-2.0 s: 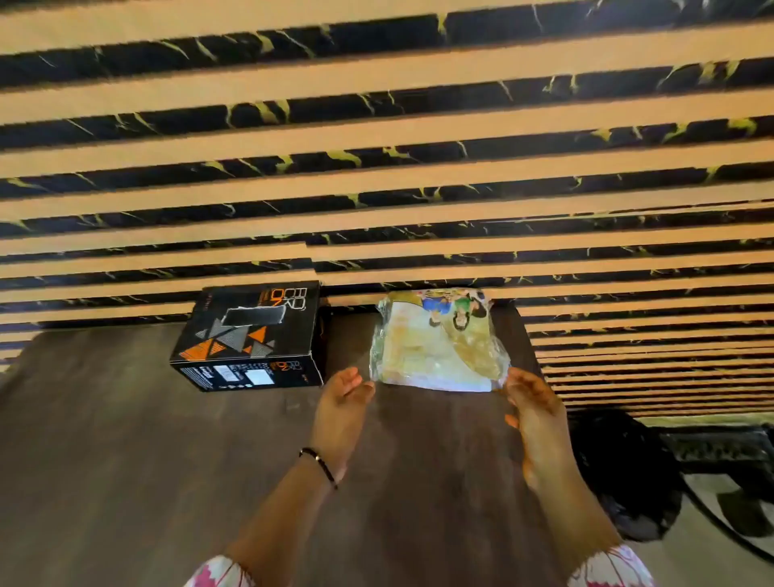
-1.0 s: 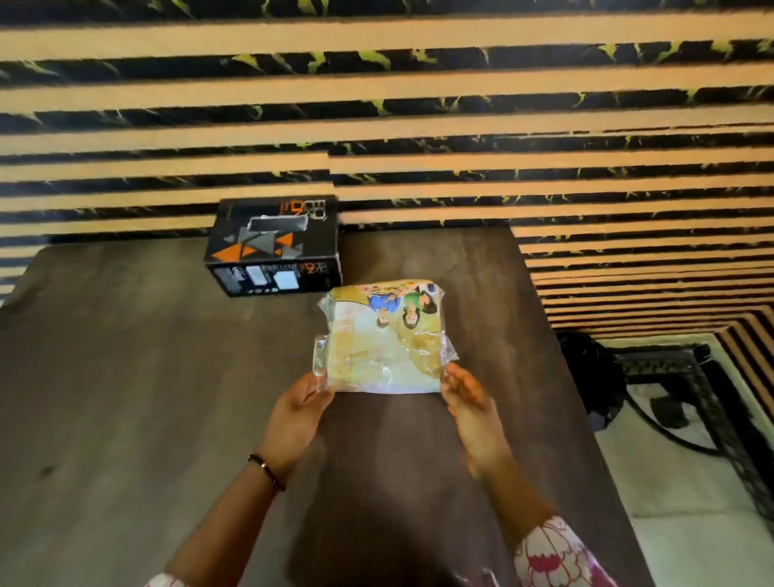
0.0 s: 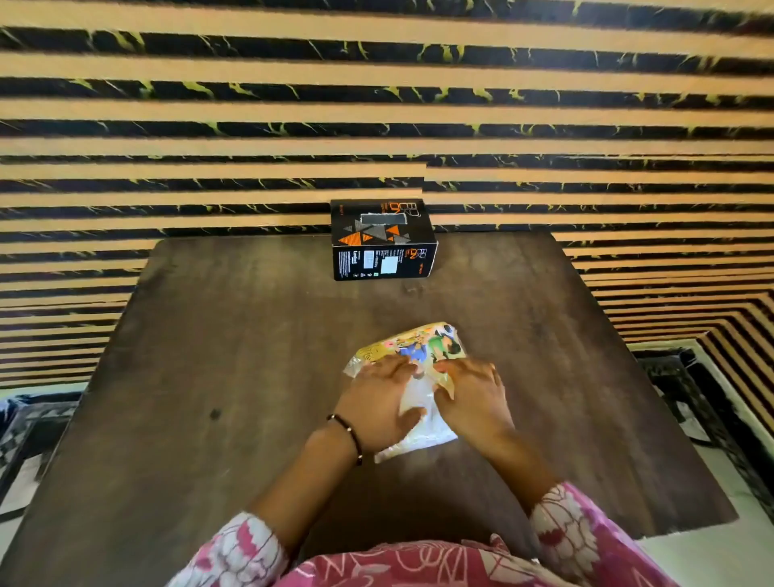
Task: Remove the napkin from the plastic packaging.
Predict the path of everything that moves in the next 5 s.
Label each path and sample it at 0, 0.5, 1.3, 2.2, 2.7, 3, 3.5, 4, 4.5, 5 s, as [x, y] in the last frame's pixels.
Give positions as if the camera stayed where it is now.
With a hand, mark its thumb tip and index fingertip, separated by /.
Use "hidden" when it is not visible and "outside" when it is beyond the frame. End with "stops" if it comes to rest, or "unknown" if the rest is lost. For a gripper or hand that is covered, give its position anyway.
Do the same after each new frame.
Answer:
clear plastic packaging with yellow print: [414, 385] [420, 386] [415, 395] [425, 396] [427, 406] [424, 392] [421, 379] [425, 382] [443, 381] [440, 368]
stack of white napkins with orange border: [417, 393] [421, 393] [418, 403] [418, 397] [419, 394] [416, 375] [417, 375] [420, 376] [443, 376] [426, 367]
left hand: [424, 407]/[418, 361] [429, 409]/[412, 359] [412, 367]/[413, 361] [403, 353]/[413, 368] [422, 391]/[400, 353] [423, 375]/[384, 344] [470, 418]/[465, 419] [470, 422]/[463, 429] [436, 384]/[442, 390] [482, 386]/[484, 391]
right hand: [438, 385]/[434, 363] [448, 380]/[433, 371] [437, 382]/[427, 377] [459, 407]/[464, 414] [465, 424]/[458, 430] [490, 383]/[478, 380] [501, 402]/[492, 401] [495, 423]/[491, 413] [513, 427]/[507, 426] [492, 422]/[477, 424]

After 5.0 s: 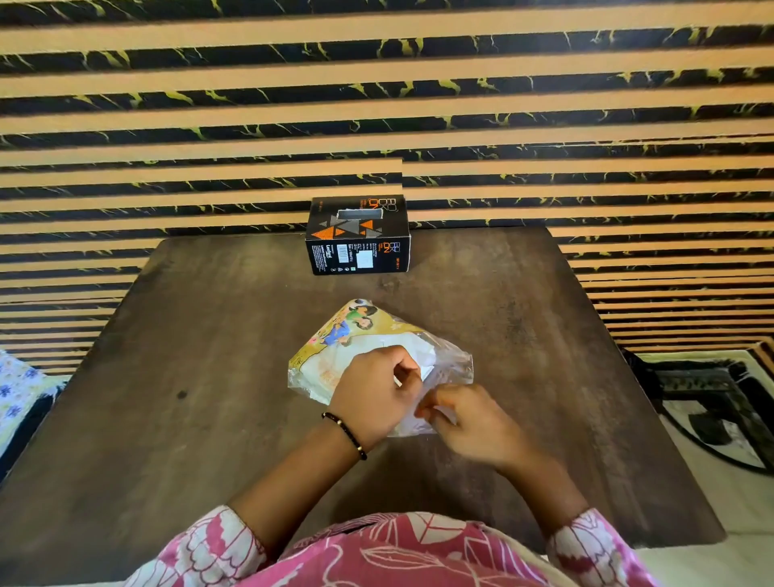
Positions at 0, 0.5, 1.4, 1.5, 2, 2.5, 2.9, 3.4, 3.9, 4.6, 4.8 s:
clear plastic packaging with yellow print: [375, 353] [388, 377] [391, 393] [390, 392] [388, 395] [377, 389] [377, 385] [383, 390] [366, 392] [241, 413] [199, 410]
stack of white napkins with orange border: [357, 351] [377, 370] [379, 393] [387, 390] [419, 389] [518, 356] [576, 363] [562, 368] stops
left hand: [413, 372]/[415, 377] [341, 344]/[314, 333] [309, 373]/[308, 382] [298, 377]/[298, 387] [372, 394]/[362, 350] [368, 405]/[351, 371] [371, 400]/[350, 372] [349, 392]/[345, 371] [335, 432]/[327, 402] [208, 417]/[208, 379] [164, 410]/[168, 374]
right hand: [427, 410]/[413, 413] [418, 395]/[413, 387] [401, 399]/[401, 380] [412, 398]/[418, 371] [446, 399]/[444, 355] [552, 389]/[551, 351] [575, 390]/[586, 381] [474, 418]/[466, 420] [369, 438]/[394, 379] [246, 470]/[245, 387] [201, 463]/[203, 382]

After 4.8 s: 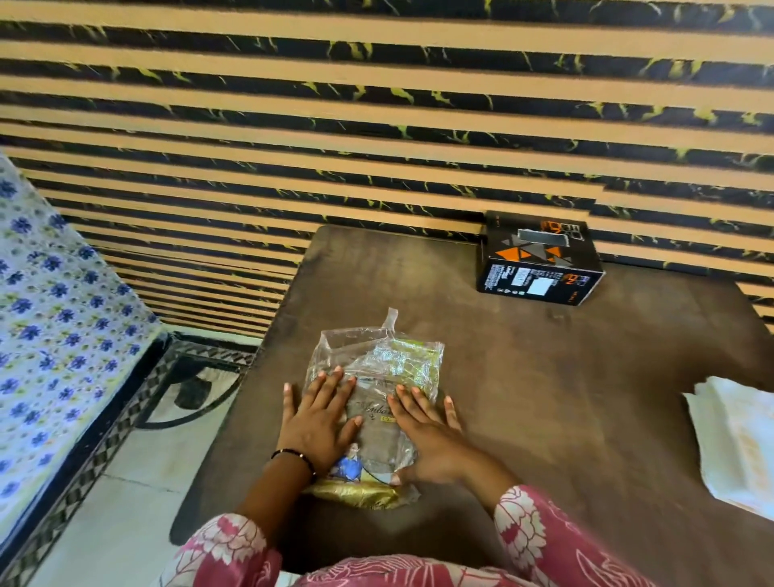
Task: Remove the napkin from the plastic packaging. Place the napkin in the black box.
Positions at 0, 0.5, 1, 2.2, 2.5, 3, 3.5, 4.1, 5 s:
clear plastic packaging with yellow print: [373, 414] [354, 398] [319, 390] stops
black box with orange and gray triangles: [539, 257] [539, 257] [539, 257] [548, 345] [550, 367] [551, 416] [538, 414] [529, 412] [536, 423]
left hand: [362, 413]/[352, 373] [338, 397]/[335, 366] [484, 325]/[473, 298] [527, 391]/[495, 355] [572, 400]/[549, 344] [612, 440]/[578, 394] [620, 417]/[592, 356] [630, 418]/[595, 355] [639, 437]/[591, 363]
right hand: [391, 475]/[389, 390] [372, 434]/[364, 388] [542, 351]/[551, 323] [622, 413]/[622, 387] [642, 411]/[630, 396] [652, 463]/[658, 453] [636, 383]/[624, 364] [648, 435]/[650, 392] [663, 479]/[653, 482]

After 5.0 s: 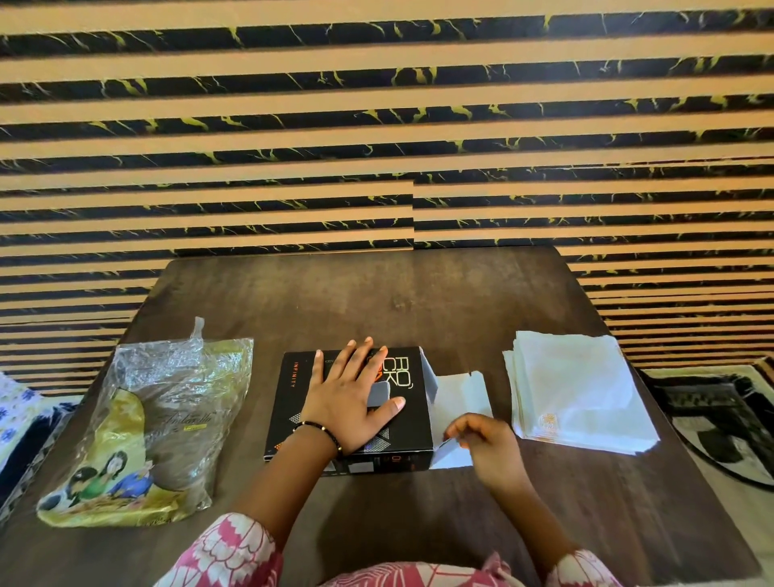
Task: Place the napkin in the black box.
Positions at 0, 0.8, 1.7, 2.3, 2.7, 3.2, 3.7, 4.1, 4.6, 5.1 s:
stack of white napkins with orange border: [578, 390] [578, 390] [578, 390] [578, 390] [578, 390] [575, 386] [565, 390] [572, 389] [572, 370] [595, 364]
left hand: [403, 398]/[386, 341] [443, 462]/[421, 365] [446, 460]/[421, 365] [446, 459]/[421, 363] [462, 444]/[436, 356] [548, 418]/[519, 374] [549, 395]/[522, 392] [573, 386]/[553, 391] [591, 377]/[575, 363] [637, 390]/[601, 356]
right hand: [463, 432]/[444, 437] [435, 443]/[420, 419] [430, 399]/[444, 367] [447, 438]/[459, 398] [549, 433]/[597, 405] [549, 460]/[537, 388] [602, 406]/[620, 367] [611, 416]/[627, 371] [673, 392]/[679, 386] [658, 368]/[627, 352]

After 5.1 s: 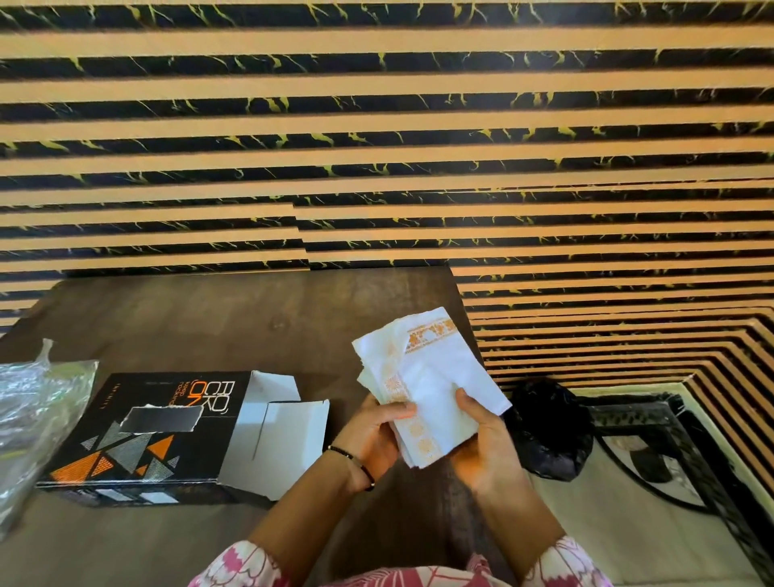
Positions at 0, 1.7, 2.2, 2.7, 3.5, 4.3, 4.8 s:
stack of white napkins with orange border: [429, 384] [397, 406] [355, 414] [318, 422] [307, 430] [308, 415] [301, 422]
left hand: [425, 409]/[420, 376] [304, 381]/[300, 360] [240, 468]/[248, 391] [250, 476]/[247, 385] [239, 479]/[254, 425] [246, 463]/[254, 410] [254, 470]/[267, 421]
right hand: [458, 387]/[444, 371] [428, 424]/[416, 386] unknown

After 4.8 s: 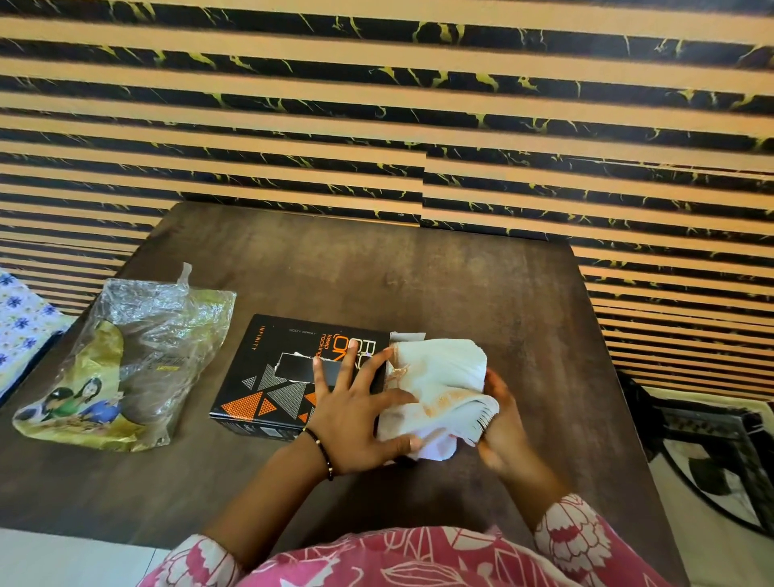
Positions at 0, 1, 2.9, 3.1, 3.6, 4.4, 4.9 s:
stack of white napkins with orange border: [435, 391] [435, 399] [408, 397] [403, 398] [393, 386] hidden hidden
black box with orange and gray triangles: [302, 381] [301, 382] [287, 381] [287, 380] [281, 380] [265, 378] [274, 383]
left hand: [422, 439]/[416, 387] [409, 454]/[403, 380] [364, 379]/[359, 328] [366, 376]/[359, 327] [363, 375]/[357, 327] [357, 378]/[357, 326] [358, 383]/[359, 329]
right hand: [465, 388]/[457, 368] [413, 501]/[400, 423] [390, 411]/[378, 377] [415, 419]/[429, 380] [398, 414]/[394, 391] [369, 419]/[352, 396] [381, 476]/[375, 429]

